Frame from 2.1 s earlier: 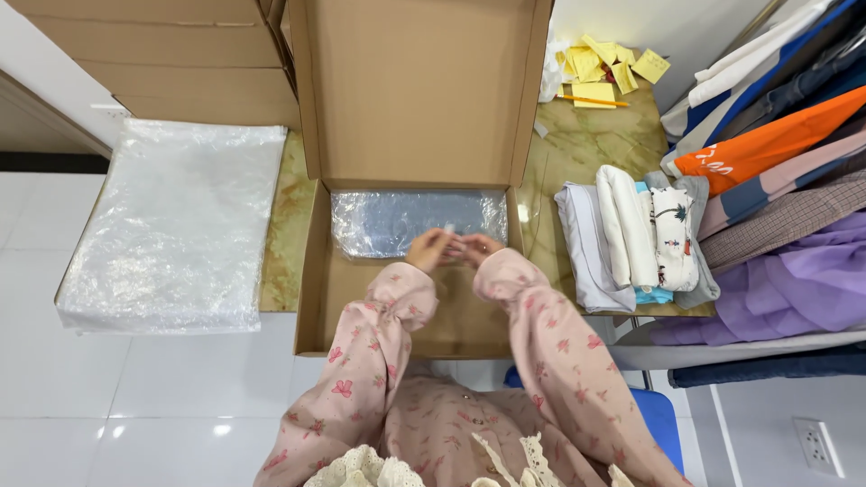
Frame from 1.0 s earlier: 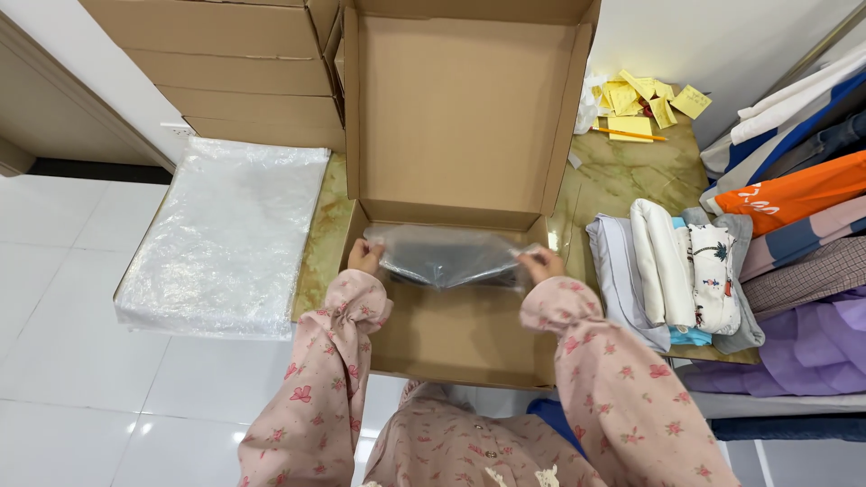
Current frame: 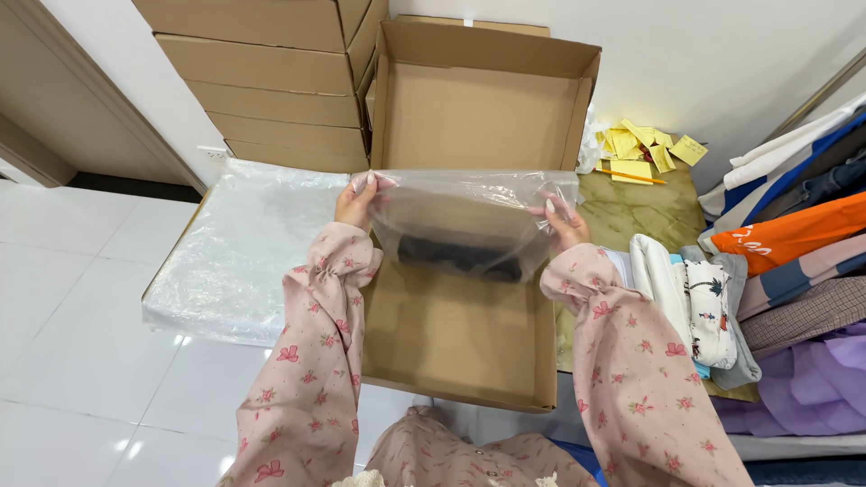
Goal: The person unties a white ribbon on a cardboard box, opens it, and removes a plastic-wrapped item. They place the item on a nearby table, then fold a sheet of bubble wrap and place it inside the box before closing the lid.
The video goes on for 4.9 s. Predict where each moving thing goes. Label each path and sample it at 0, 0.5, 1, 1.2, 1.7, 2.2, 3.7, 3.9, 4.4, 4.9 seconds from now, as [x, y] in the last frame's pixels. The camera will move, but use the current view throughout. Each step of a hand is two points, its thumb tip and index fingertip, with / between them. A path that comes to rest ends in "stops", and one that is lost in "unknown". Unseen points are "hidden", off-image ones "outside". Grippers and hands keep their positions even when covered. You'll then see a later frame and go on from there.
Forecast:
clear plastic zip bag: [464, 221] [455, 239] [461, 249] [458, 251] [423, 249] [409, 291] [448, 299] [445, 299] [448, 300] [491, 300]
folded black garment: [460, 258] [452, 269] [451, 273] [452, 272] [446, 271] stops
left hand: [376, 171]/[380, 174] [371, 202]/[373, 204] [374, 202]/[370, 203] [371, 208]/[352, 192] [566, 246]/[570, 229] [556, 266]/[553, 258] [562, 295]/[557, 277] [562, 295]/[558, 275] [564, 299]/[565, 279] [488, 271]/[477, 307]
right hand: [545, 206]/[546, 193] [561, 224]/[566, 216] [595, 214]/[588, 217] [599, 221]/[579, 229] [592, 236]/[591, 234] [587, 259]/[579, 266] [576, 276]/[567, 276] [576, 275]/[567, 275] [576, 278]/[569, 277] [591, 274]/[585, 278]

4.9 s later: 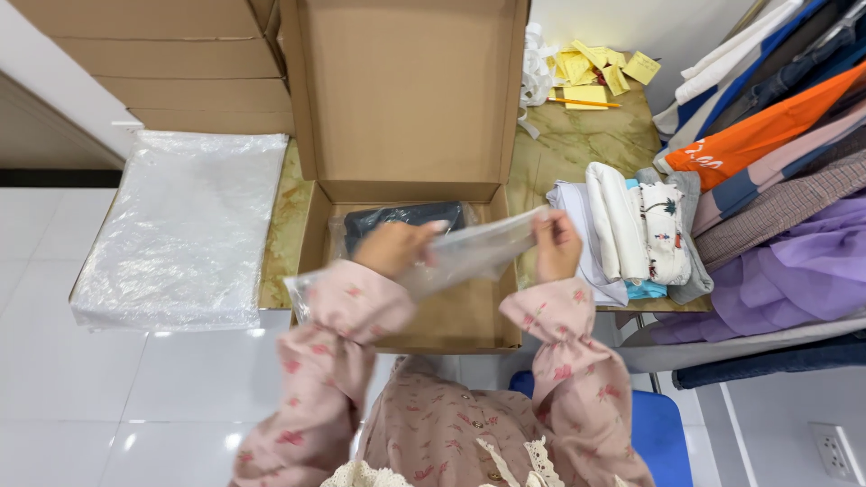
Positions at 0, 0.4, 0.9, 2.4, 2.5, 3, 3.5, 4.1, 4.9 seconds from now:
clear plastic zip bag: [444, 254] [391, 257] [383, 238] [422, 202] [441, 189] [470, 240] [443, 222] [417, 243] [444, 257]
folded black garment: [403, 221] [403, 221] [403, 221] [373, 218] [384, 209] [464, 231] [619, 243] [605, 235] [722, 221]
left hand: [437, 225]/[431, 264] [337, 221]/[330, 249] [340, 236]/[339, 242] [274, 226]/[271, 217] [302, 220]/[288, 207] [361, 200]/[365, 210] [299, 199]/[298, 210] [403, 242]/[382, 207] [450, 254]/[451, 234]
right hand: [545, 214]/[540, 219] [455, 201]/[458, 187] [364, 231]/[359, 217] [375, 230]/[373, 194] [390, 213]/[387, 202] [485, 220]/[488, 219] [622, 246]/[646, 242] [596, 233]/[621, 228] [699, 226]/[773, 201]

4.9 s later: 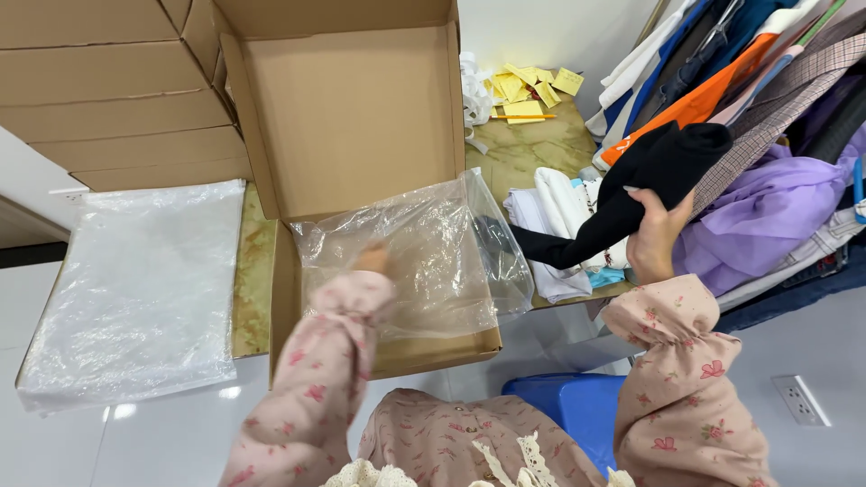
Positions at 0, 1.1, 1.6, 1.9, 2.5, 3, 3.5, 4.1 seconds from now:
clear plastic zip bag: [417, 257] [423, 223] [423, 223] [423, 223] [423, 223] [423, 223] [423, 223] [414, 224]
folded black garment: [639, 183] [588, 214] [555, 231] [560, 213] [584, 194] [596, 185] stops
left hand: [422, 258]/[421, 240] [568, 206]/[557, 203] [551, 212]/[555, 220] [574, 204]/[563, 211] [502, 183]/[516, 189] [449, 196]/[461, 197] [366, 269]/[339, 253] [335, 247]/[331, 251]
right hand: [622, 189]/[671, 159] [585, 207]/[641, 178] [626, 224]/[623, 202] [562, 252]/[591, 223] [586, 214]/[607, 185] [550, 214]/[551, 190] [507, 232]/[512, 236] [535, 230]/[535, 229]

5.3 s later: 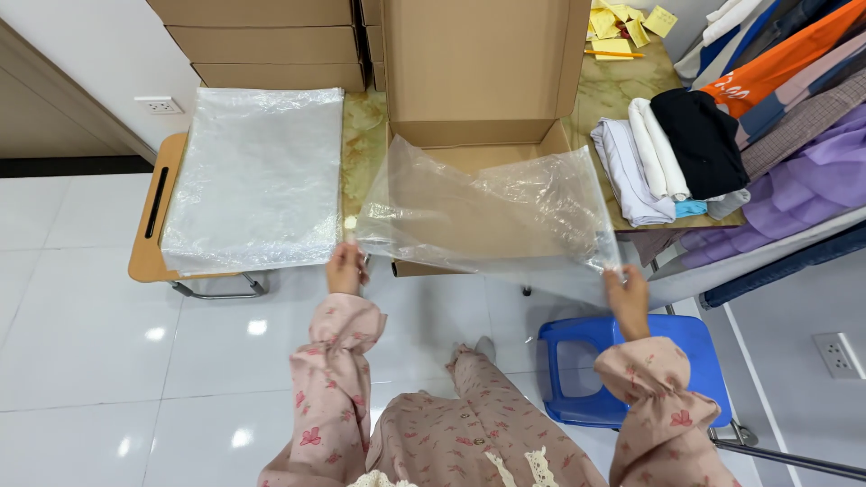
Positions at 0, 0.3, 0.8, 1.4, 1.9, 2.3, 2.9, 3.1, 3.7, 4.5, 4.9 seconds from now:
clear plastic zip bag: [487, 216] [494, 222] [494, 230] [492, 251] [484, 253] [471, 253] [472, 252] [494, 264] [487, 285] [497, 290] [431, 280]
left hand: [355, 245]/[362, 254] [348, 265]/[349, 273] [356, 228]/[358, 238] [373, 239]/[367, 236] [359, 237]/[360, 240] [325, 225]/[334, 229] [381, 234]/[377, 214] [482, 218]/[484, 199] [486, 214]/[490, 231] [481, 217]/[487, 229] [316, 198]/[329, 212]
right hand: [610, 266]/[611, 269] [619, 254]/[615, 261] [613, 234]/[612, 238] [609, 235]/[605, 237] [586, 224]/[586, 228] [602, 195]/[595, 200] [564, 189]/[560, 190] [512, 209]/[515, 199] [494, 210]/[495, 223] [491, 231]/[499, 237] [541, 268]/[551, 271]

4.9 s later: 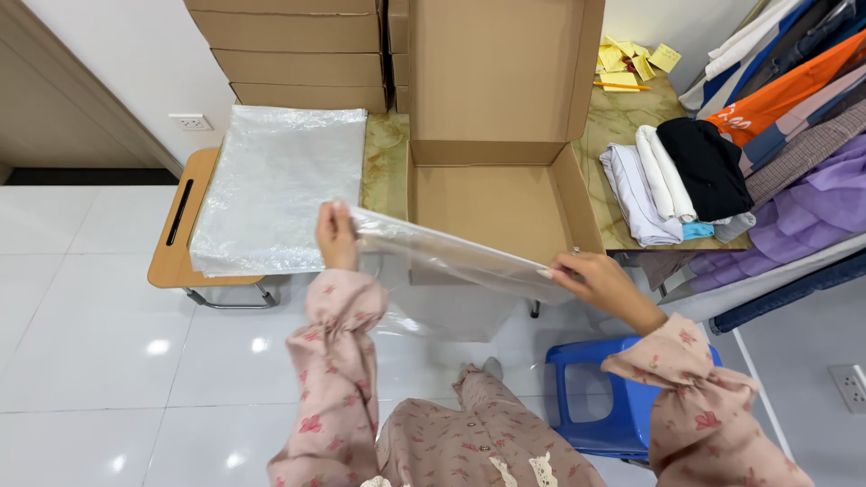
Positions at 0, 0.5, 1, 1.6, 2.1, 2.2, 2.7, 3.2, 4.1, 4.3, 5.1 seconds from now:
clear plastic zip bag: [447, 273] [387, 285] [323, 250] [297, 202] [324, 195] [329, 200] [329, 201] [315, 189] stops
left hand: [338, 204]/[349, 217] [257, 256]/[268, 262] [199, 215]/[189, 197] [215, 155]/[210, 141] [256, 127]/[247, 112] [265, 130]/[259, 113] [265, 138]/[267, 126] [286, 145]/[277, 129] [269, 167]/[259, 155] [264, 180]/[256, 167] [257, 203]/[245, 190]
right hand: [549, 273]/[559, 277] [476, 234]/[479, 239] [385, 171]/[387, 167] [347, 134]/[344, 126] [376, 114]/[372, 106] [381, 119]/[375, 108] [372, 129]/[372, 113] [281, 134]/[280, 117] [283, 181]/[281, 160] [332, 177]/[331, 159] [331, 212]/[334, 191]

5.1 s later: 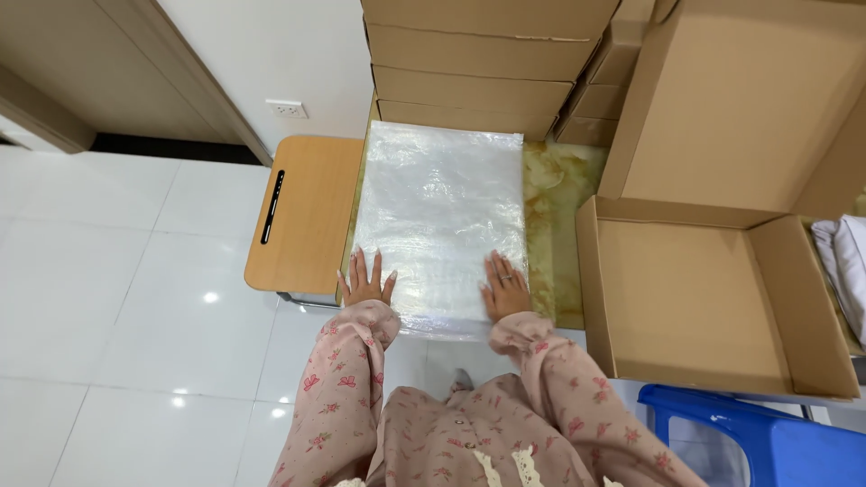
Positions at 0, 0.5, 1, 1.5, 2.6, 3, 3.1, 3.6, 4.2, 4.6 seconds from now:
cardboard box with hinged lid: [697, 210] [697, 210] [697, 210] [697, 210] [697, 210] [703, 215] [696, 215] [711, 230] [768, 283] [809, 309]
left hand: [397, 272]/[380, 249] [336, 305]/[320, 299] [351, 314]/[346, 316] [359, 311]/[336, 308] [628, 211]/[612, 214] [657, 164]/[633, 183] [650, 165]/[632, 183] [627, 219]/[614, 226] [677, 256]/[650, 237] [750, 374]/[763, 353]
right hand: [479, 285]/[482, 257] [546, 311]/[547, 300] [516, 331]/[534, 322] [545, 328]/[550, 322] outside outside outside outside outside outside

